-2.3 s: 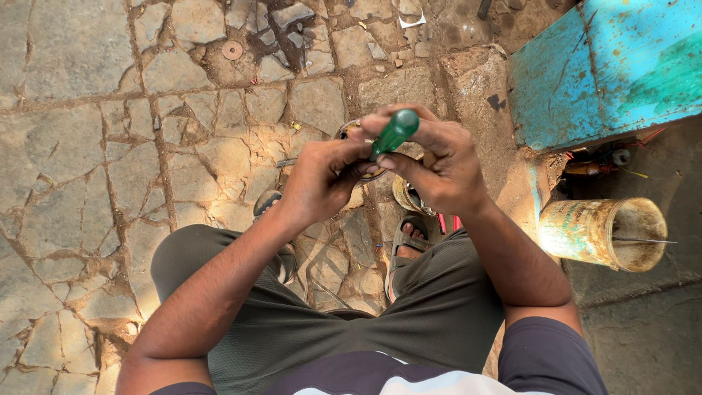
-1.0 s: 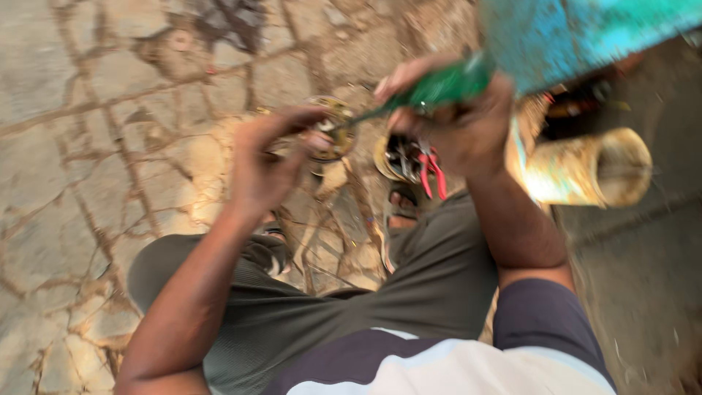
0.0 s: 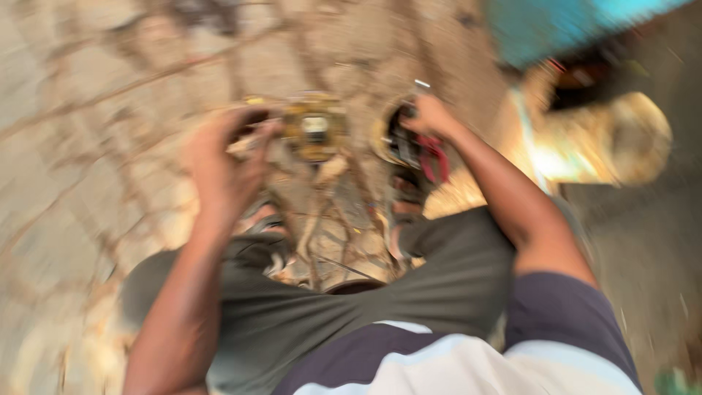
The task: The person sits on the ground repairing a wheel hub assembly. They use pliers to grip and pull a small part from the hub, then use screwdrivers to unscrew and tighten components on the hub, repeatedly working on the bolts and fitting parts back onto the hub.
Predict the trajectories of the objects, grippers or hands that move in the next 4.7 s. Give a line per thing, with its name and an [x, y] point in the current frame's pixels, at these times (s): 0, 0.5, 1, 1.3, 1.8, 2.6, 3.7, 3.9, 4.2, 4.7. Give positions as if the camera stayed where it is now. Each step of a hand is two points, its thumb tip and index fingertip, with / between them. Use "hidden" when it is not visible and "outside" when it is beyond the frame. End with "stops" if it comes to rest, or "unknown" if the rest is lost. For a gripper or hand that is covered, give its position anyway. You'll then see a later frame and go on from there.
teal T-handle driver: hidden hidden hidden hidden [450, 12] [379, 69] [331, 71] [329, 68] [330, 77] [343, 90]
cylindrical metal hub assembly with brass flange: [314, 128] [314, 128] [314, 128] [314, 128] [309, 107] [318, 106] [312, 105] [305, 102] [309, 99] [313, 101]

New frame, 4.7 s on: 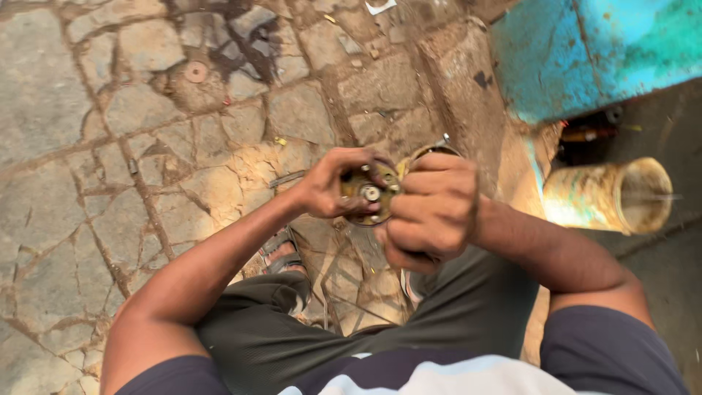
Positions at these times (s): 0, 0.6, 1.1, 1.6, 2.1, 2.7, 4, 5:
teal T-handle driver: [417, 199] [436, 217] [400, 193] [416, 209] [417, 200] [413, 202] [411, 195] [410, 190]
cylindrical metal hub assembly with brass flange: [369, 193] [370, 200] [374, 218] [372, 217] [375, 202] [374, 209] stops
left hand: [376, 206]/[377, 180] [384, 206]/[387, 162] [393, 218]/[404, 201] [397, 222]/[399, 205] [396, 213]/[397, 201] [401, 216]/[394, 204] [399, 215]/[400, 205] [394, 217]/[392, 198]
right hand: [384, 218]/[422, 220] [415, 239]/[458, 223] [425, 248]/[437, 200] [418, 282]/[435, 219] [439, 250]/[456, 192] [462, 252]/[422, 204] [401, 217]/[401, 209] [402, 218]/[404, 210]

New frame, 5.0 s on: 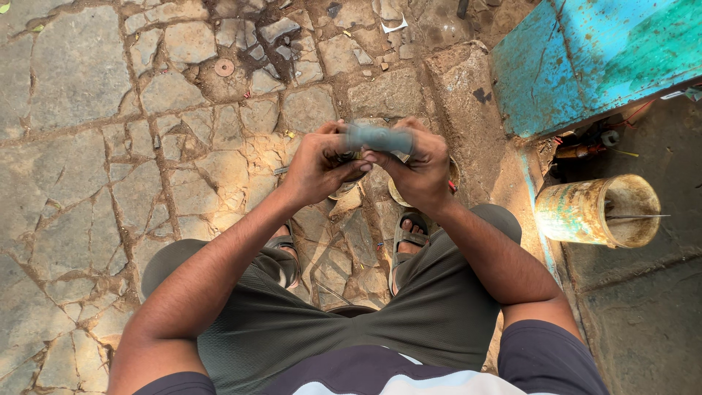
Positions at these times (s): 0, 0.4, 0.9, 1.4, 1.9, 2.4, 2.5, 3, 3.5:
teal T-handle driver: [376, 139] [379, 142] [372, 145] [382, 143] [434, 126] [486, 83] [465, 85] [461, 90] [441, 95]
cylindrical metal hub assembly with brass flange: [346, 160] [346, 157] [350, 157] [353, 155] [350, 154] [345, 156] [345, 156] [344, 154] [347, 134]
left hand: [365, 168]/[364, 151] [374, 173]/[364, 147] [357, 174]/[360, 157] [363, 172]/[353, 163] [371, 160]/[362, 147] [346, 135]/[344, 120] [336, 117]/[334, 104] [375, 174]/[326, 118] [378, 146]/[342, 108]
right hand: [365, 157]/[367, 149] [364, 159]/[375, 152] [363, 160]/[370, 151] [364, 160]/[370, 145] [410, 138]/[412, 127] [464, 90]/[463, 86] [444, 97]/[446, 90] [477, 93]/[445, 100] [447, 118]/[446, 59]

